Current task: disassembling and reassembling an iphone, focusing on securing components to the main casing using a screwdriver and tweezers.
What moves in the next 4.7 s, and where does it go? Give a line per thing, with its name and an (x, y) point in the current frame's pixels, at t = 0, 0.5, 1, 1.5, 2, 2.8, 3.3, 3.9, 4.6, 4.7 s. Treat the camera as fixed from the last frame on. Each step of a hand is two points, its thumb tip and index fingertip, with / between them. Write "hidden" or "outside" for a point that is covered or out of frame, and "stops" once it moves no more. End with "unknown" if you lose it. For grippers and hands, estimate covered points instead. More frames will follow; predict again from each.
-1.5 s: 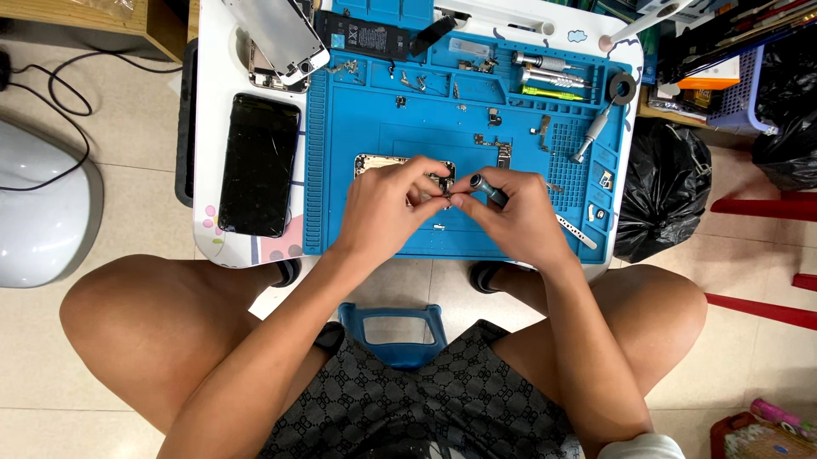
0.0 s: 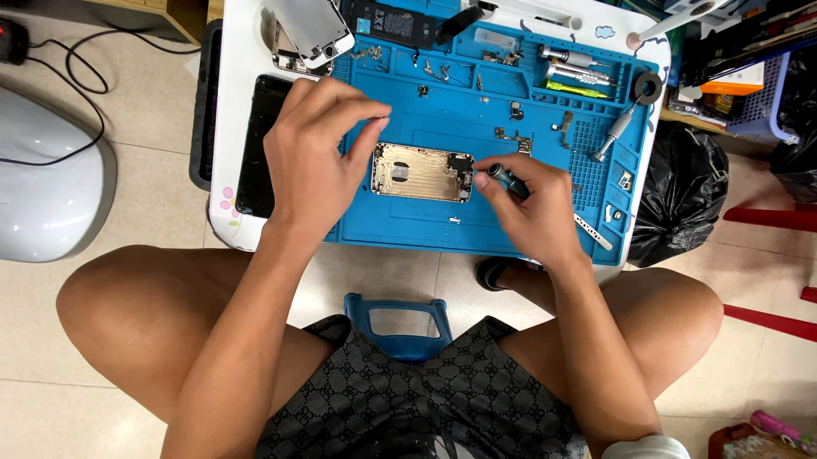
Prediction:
blue precision screwdriver: (513, 184) (433, 203) (464, 198) (503, 192) (551, 185) (538, 216) (534, 219) (531, 224) (531, 245) (527, 249)
left hand: (386, 111)/(387, 111) (387, 127)/(388, 126) (372, 129)/(377, 136) (385, 132)/(393, 120) (451, 177)/(458, 186) (491, 213)/(485, 229) (490, 215)/(486, 231) (491, 215)/(490, 228) (480, 219)/(479, 230) (478, 219)/(478, 230)
right hand: (478, 178)/(474, 169) (427, 201)/(416, 192) (371, 190)/(376, 190) (379, 189)/(389, 192) (511, 180)/(508, 186) (492, 219)/(496, 223) (491, 221)/(492, 227) stops

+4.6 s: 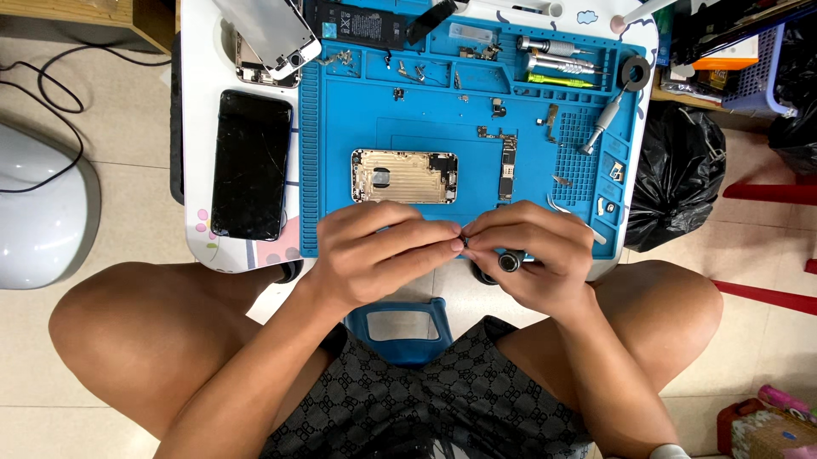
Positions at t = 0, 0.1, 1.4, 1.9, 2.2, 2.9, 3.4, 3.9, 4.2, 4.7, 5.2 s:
blue precision screwdriver: (513, 260) (508, 265) (503, 266) (505, 264) (500, 260) (525, 245) (517, 219) (524, 232) stops
tiny black and silver bracket: (463, 238) (462, 238) (458, 234) (464, 233) (461, 231) (459, 223) (462, 221) (465, 230) (468, 230) (467, 227) (464, 232)
left hand: (455, 239)/(456, 249) (453, 240)/(455, 249) (446, 244)/(451, 240) (448, 225)/(459, 228) (441, 220)/(453, 225) (441, 209)/(449, 221) (463, 224)/(461, 217) (467, 234)/(464, 220) (471, 237)/(468, 223) (464, 226)/(465, 222) (463, 228)/(464, 227)
right hand: (467, 240)/(468, 245) (471, 238)/(470, 247) (459, 238)/(465, 238) (466, 232)/(471, 235) (463, 229)/(466, 230) (469, 230)/(471, 230) (471, 219)/(469, 227) (467, 234)/(471, 240) (471, 233)/(474, 243) (463, 236)/(474, 237) (461, 241)/(472, 237)

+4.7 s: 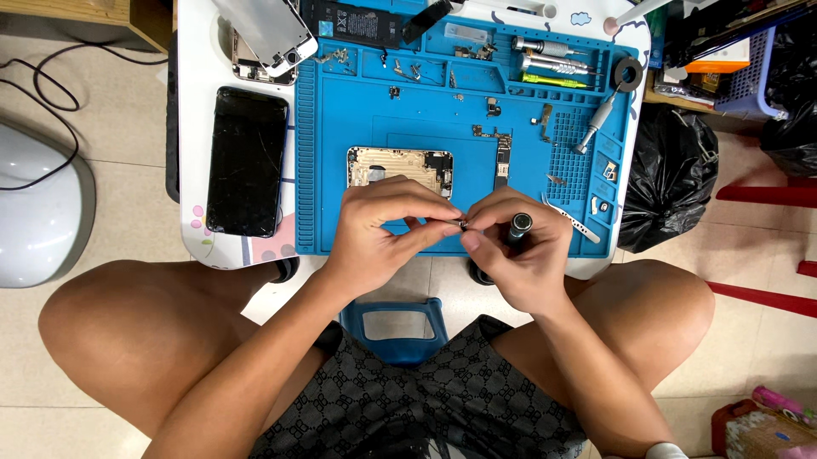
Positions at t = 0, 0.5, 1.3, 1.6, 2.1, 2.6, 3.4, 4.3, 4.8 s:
blue precision screwdriver: (518, 231) (515, 227) (524, 236) (514, 238) (503, 241) (500, 241) (486, 218) (464, 180) (450, 179)
tiny black and silver bracket: (462, 223) (459, 229) (460, 231) (461, 232) (458, 228) (456, 225) (452, 208) hidden hidden
left hand: (459, 222)/(460, 219) (458, 224)/(459, 223) (438, 210)/(443, 227) (448, 220)/(445, 231) (447, 220)/(444, 230) (448, 209)/(452, 223) (443, 199)/(451, 210) (408, 201)/(420, 183) (410, 213)/(418, 203)
right hand: (458, 233)/(469, 234) (456, 238)/(467, 234) (463, 233)/(471, 227) (458, 235)/(464, 229) (455, 231)/(463, 228) (464, 223)/(457, 220) (471, 209)/(458, 209) (462, 184)/(456, 174) (453, 189)/(439, 171)

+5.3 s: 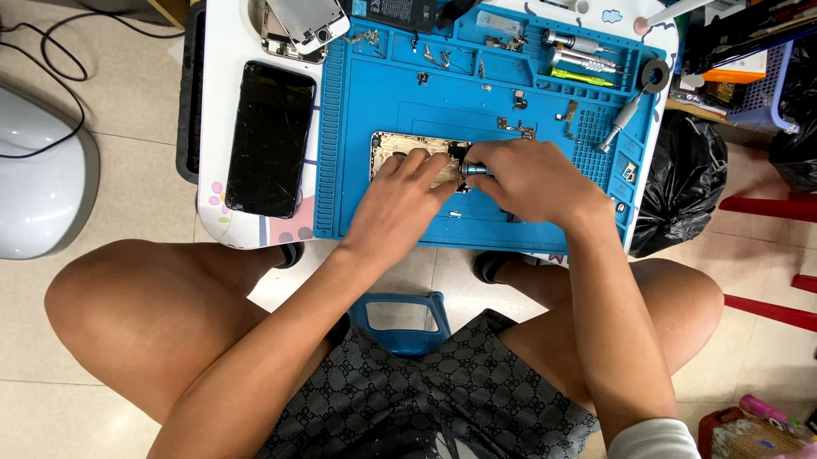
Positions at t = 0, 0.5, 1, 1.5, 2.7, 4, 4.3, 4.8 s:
blue precision screwdriver: (475, 168) (470, 164) (469, 164) (481, 160) (482, 162) (482, 159) (482, 159) (493, 158)
right hand: (479, 180)/(464, 158) (475, 174)/(466, 153) (468, 171)/(465, 152) (474, 172)/(471, 152) (463, 173)/(468, 163) (465, 177)/(471, 167) (462, 175)/(469, 166) (479, 160)/(471, 151)

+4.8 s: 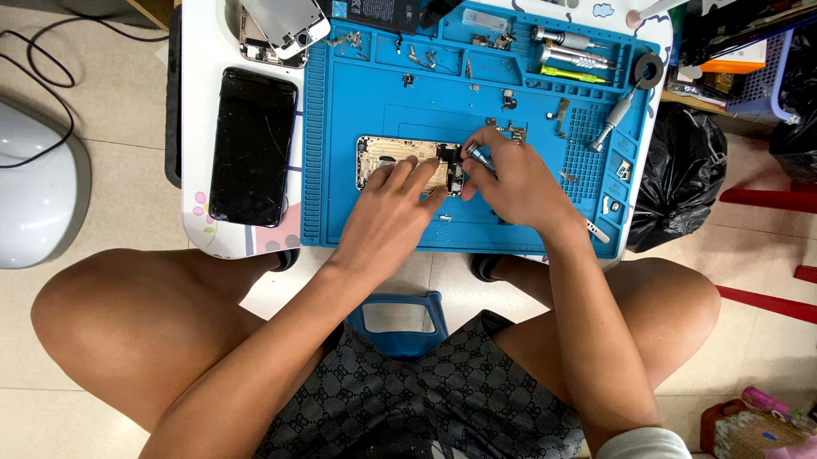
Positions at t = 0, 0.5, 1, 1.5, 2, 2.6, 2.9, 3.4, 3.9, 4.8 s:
blue precision screwdriver: (483, 159) (478, 161) (478, 157) (478, 157) (478, 157) (477, 158) (476, 158) (477, 159) (477, 159) (571, 179)
left hand: (417, 202)/(440, 193) (418, 199)/(439, 195) (420, 199)/(441, 193) (417, 207)/(443, 194) (426, 218)/(444, 193) (427, 221)/(443, 193) (421, 207)/(440, 190) (421, 213)/(441, 188) (422, 215)/(442, 186) (323, 188)/(318, 196)
right hand: (467, 162)/(460, 153) (451, 171)/(461, 161) (452, 166)/(459, 161) (447, 166)/(461, 161) (451, 165)/(458, 160) (448, 170)/(458, 160) (446, 168)/(462, 159) (443, 170)/(461, 162) (446, 168)/(460, 163) (600, 154)/(540, 168)

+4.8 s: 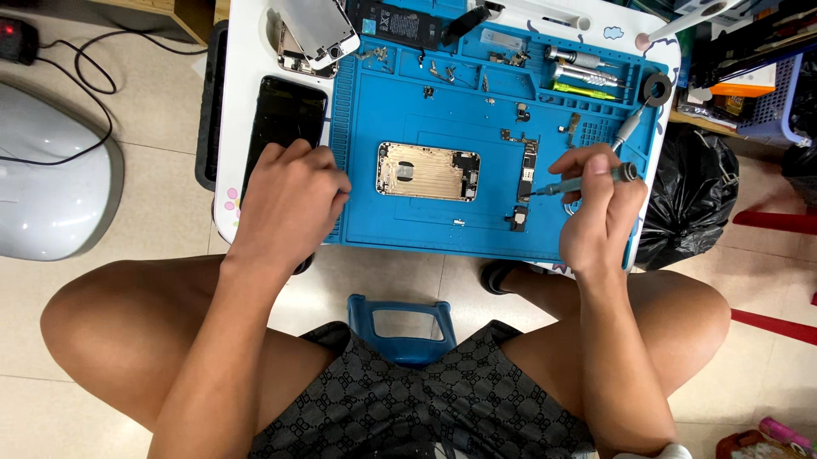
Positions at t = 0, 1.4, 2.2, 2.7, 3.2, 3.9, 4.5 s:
blue precision screwdriver: (578, 184) (523, 203) (399, 225) (398, 226) (427, 215) (556, 201) (581, 224)
left hand: (344, 189)/(339, 195) (335, 199)/(339, 198) (333, 203)/(344, 196) (334, 203)/(345, 195) (371, 199)/(370, 202) (447, 195)/(456, 203) (486, 212)/(492, 213)
right hand: (606, 160)/(549, 174) (533, 183)/(496, 197) (390, 225)/(381, 209) (387, 225)/(380, 207) (412, 213)/(403, 201) (532, 199)/(535, 180) (566, 209)/(549, 215)

